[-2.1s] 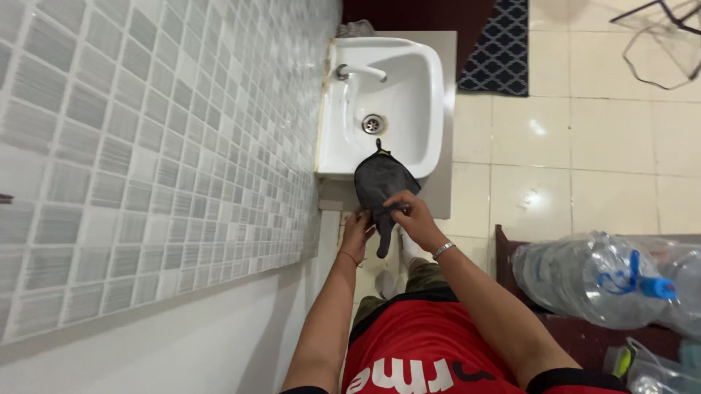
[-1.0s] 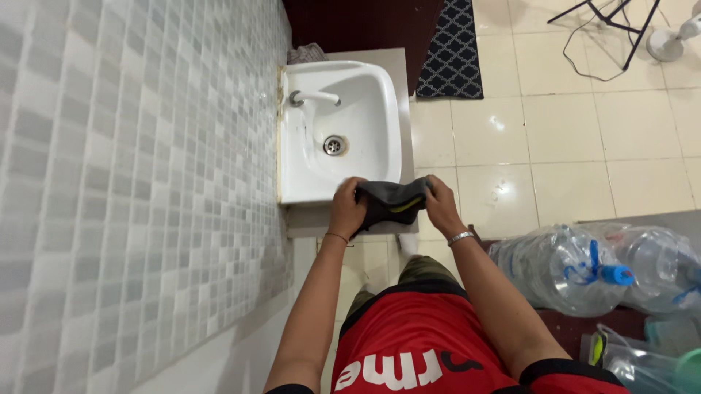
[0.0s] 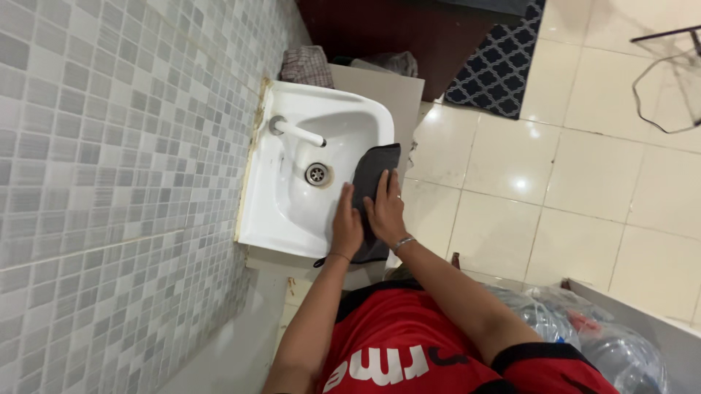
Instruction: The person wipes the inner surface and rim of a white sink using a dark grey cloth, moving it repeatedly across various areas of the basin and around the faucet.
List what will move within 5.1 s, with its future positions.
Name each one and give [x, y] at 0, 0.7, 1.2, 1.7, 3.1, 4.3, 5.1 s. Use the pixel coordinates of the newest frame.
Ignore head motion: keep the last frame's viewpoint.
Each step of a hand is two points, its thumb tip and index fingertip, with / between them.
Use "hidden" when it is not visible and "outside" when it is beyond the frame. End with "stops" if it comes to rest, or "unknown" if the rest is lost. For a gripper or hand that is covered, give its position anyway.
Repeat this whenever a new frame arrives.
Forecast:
dark grey cloth: [372, 192] [367, 162] [365, 185] [369, 168] [370, 179] stops
left hand: [353, 211]/[349, 186] [321, 221]/[320, 208] [319, 224]/[322, 212] [320, 224]/[320, 212] [324, 220]/[325, 214] [328, 221]/[327, 216] [381, 220]/[360, 189]
right hand: [368, 199]/[387, 171] [366, 158]/[380, 123] [364, 183]/[391, 153] [366, 169]/[393, 138] [364, 169]/[396, 142] [370, 148]/[397, 120] [396, 175]/[401, 160]

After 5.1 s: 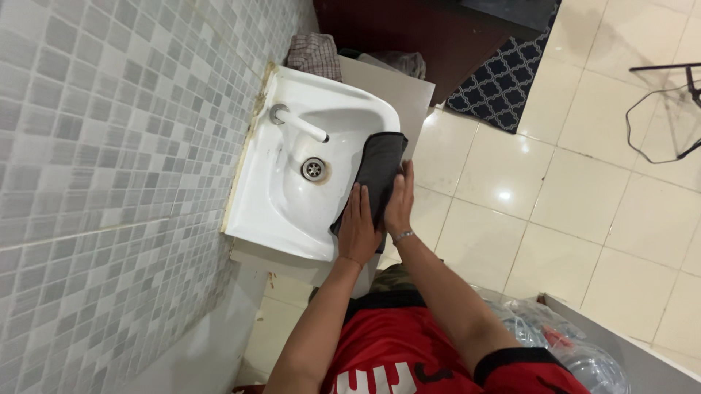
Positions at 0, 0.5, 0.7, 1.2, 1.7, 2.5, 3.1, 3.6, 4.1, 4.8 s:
dark grey cloth: [376, 181] [376, 180] [379, 178] [375, 187] [365, 196] [372, 172] [383, 169] [366, 206] [333, 232] [319, 227]
left hand: [380, 222]/[362, 188] [380, 226]/[361, 191] [376, 230]/[362, 195] [369, 249]/[355, 216] [336, 260]/[333, 234] [391, 210]/[358, 182] [386, 192]/[371, 178] [371, 235]/[355, 210] [317, 228]/[322, 215] [290, 230]/[312, 203]
right hand: [400, 177]/[406, 162] [397, 178]/[404, 161] [405, 194]/[408, 178] [386, 222]/[385, 208] [372, 249]/[373, 226] [383, 186]/[364, 182] [405, 160]/[374, 157] [387, 212]/[358, 199] [342, 259]/[336, 221] [315, 253]/[324, 214]

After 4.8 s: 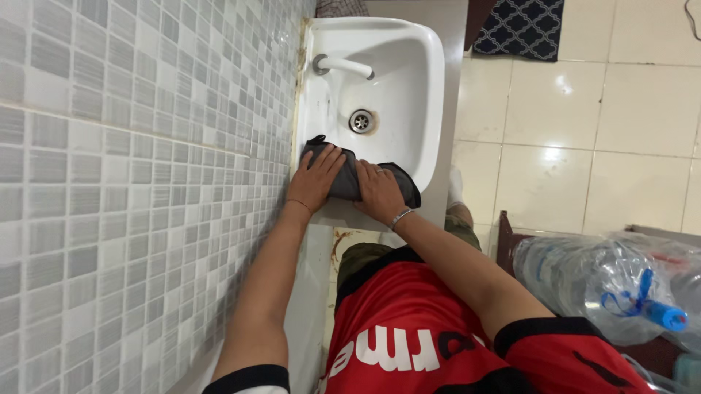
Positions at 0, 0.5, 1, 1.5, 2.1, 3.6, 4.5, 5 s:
dark grey cloth: [355, 177] [367, 186] [393, 148] [401, 108] [410, 109] [402, 124] [334, 185] [309, 161]
left hand: [327, 188]/[344, 154] [353, 188]/[354, 176] [399, 177]/[383, 156] [425, 132]/[387, 114] [427, 151]/[395, 132] [413, 175]/[390, 152] [342, 280]/[323, 264] [318, 236]/[303, 221]
right hand: [356, 205]/[358, 162] [386, 194]/[374, 177] [411, 134]/[392, 132] [407, 78]/[389, 83] [426, 77]/[399, 63] [416, 128]/[400, 113] [343, 206]/[330, 177] [297, 165]/[304, 134]

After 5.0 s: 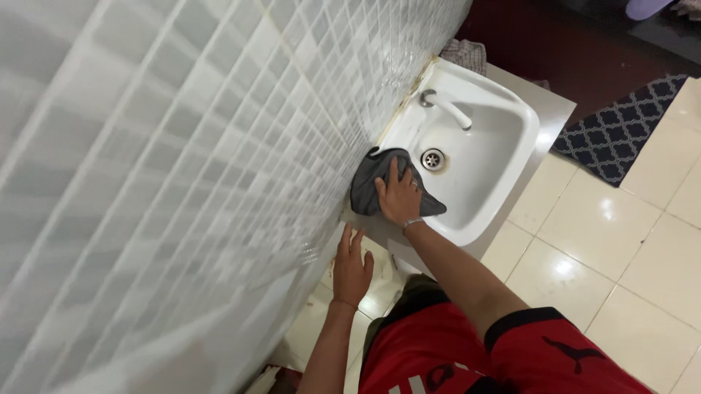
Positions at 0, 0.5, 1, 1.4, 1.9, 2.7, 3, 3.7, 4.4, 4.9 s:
dark grey cloth: [388, 184] [406, 132] [407, 201] [448, 246] [452, 243] [518, 146] [505, 184] [464, 237] [505, 167] [511, 158]
left hand: [368, 252]/[361, 231] [370, 233]/[368, 214] [364, 250]/[369, 233] [369, 266]/[378, 250] [399, 236]/[406, 224] [402, 178]/[409, 171] [401, 178]/[407, 172] [392, 183]/[396, 177] [396, 182]/[400, 176] [400, 178]/[403, 173]
right hand: [377, 182]/[395, 159] [403, 130]/[428, 119] [405, 213]/[403, 186] [437, 264]/[438, 230] [451, 225]/[483, 215] [505, 132]/[546, 105] [481, 191]/[529, 175] [443, 243]/[474, 237] [500, 155]/[533, 135] [507, 143]/[539, 119]

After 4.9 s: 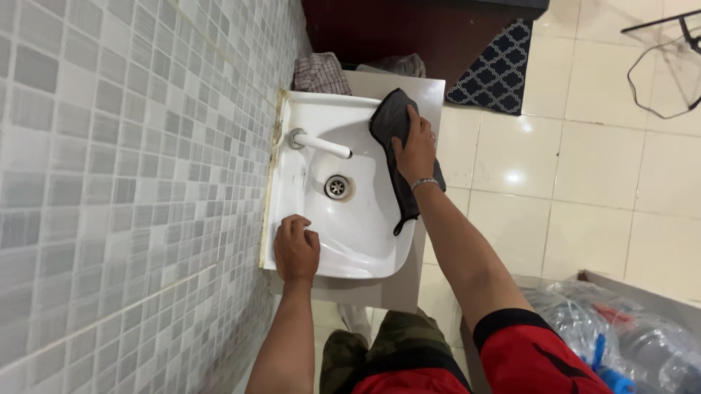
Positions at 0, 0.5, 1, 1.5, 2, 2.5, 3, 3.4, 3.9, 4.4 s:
dark grey cloth: [404, 153] [403, 228] [400, 231] [403, 163] [402, 167] [401, 240] [409, 166] [403, 146] [403, 217] [397, 246]
left hand: [306, 230]/[306, 223] [305, 234]/[305, 228] [302, 235]/[302, 229] [303, 234]/[303, 227] [303, 229]/[302, 224] [308, 227]/[305, 210] [314, 230]/[304, 204] [311, 229]/[301, 205] stops
right hand: [395, 140]/[411, 105] [390, 223]/[414, 194] [390, 215]/[415, 188] [395, 147]/[414, 114] [391, 159]/[407, 125] [387, 233]/[405, 205] [398, 153]/[417, 118] [393, 131]/[406, 96] [391, 208]/[411, 179] [387, 235]/[410, 209]

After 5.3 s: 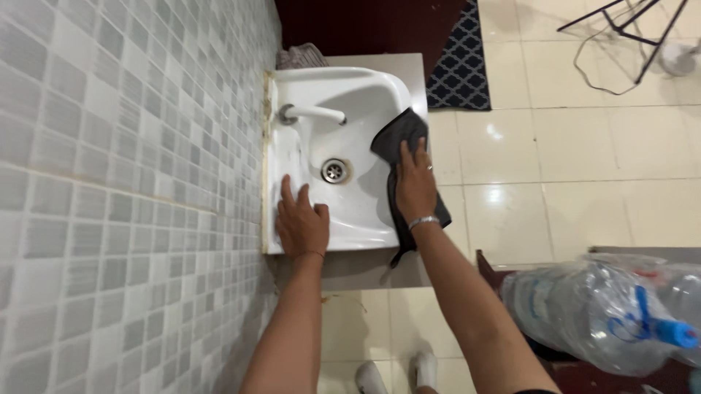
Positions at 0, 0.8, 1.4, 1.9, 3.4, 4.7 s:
dark grey cloth: [407, 177] [396, 222] [386, 214] [397, 222] [375, 221] [381, 229]
left hand: [316, 207]/[305, 188] [292, 212]/[296, 207] [332, 239]/[330, 222] [352, 259]/[344, 240] [347, 232]/[346, 214] [345, 247]/[319, 241]
right hand: [398, 167]/[402, 145] [380, 242]/[370, 220] [379, 240]/[368, 225] [380, 233]/[363, 228] [401, 242]/[396, 233] [427, 226]/[425, 216]

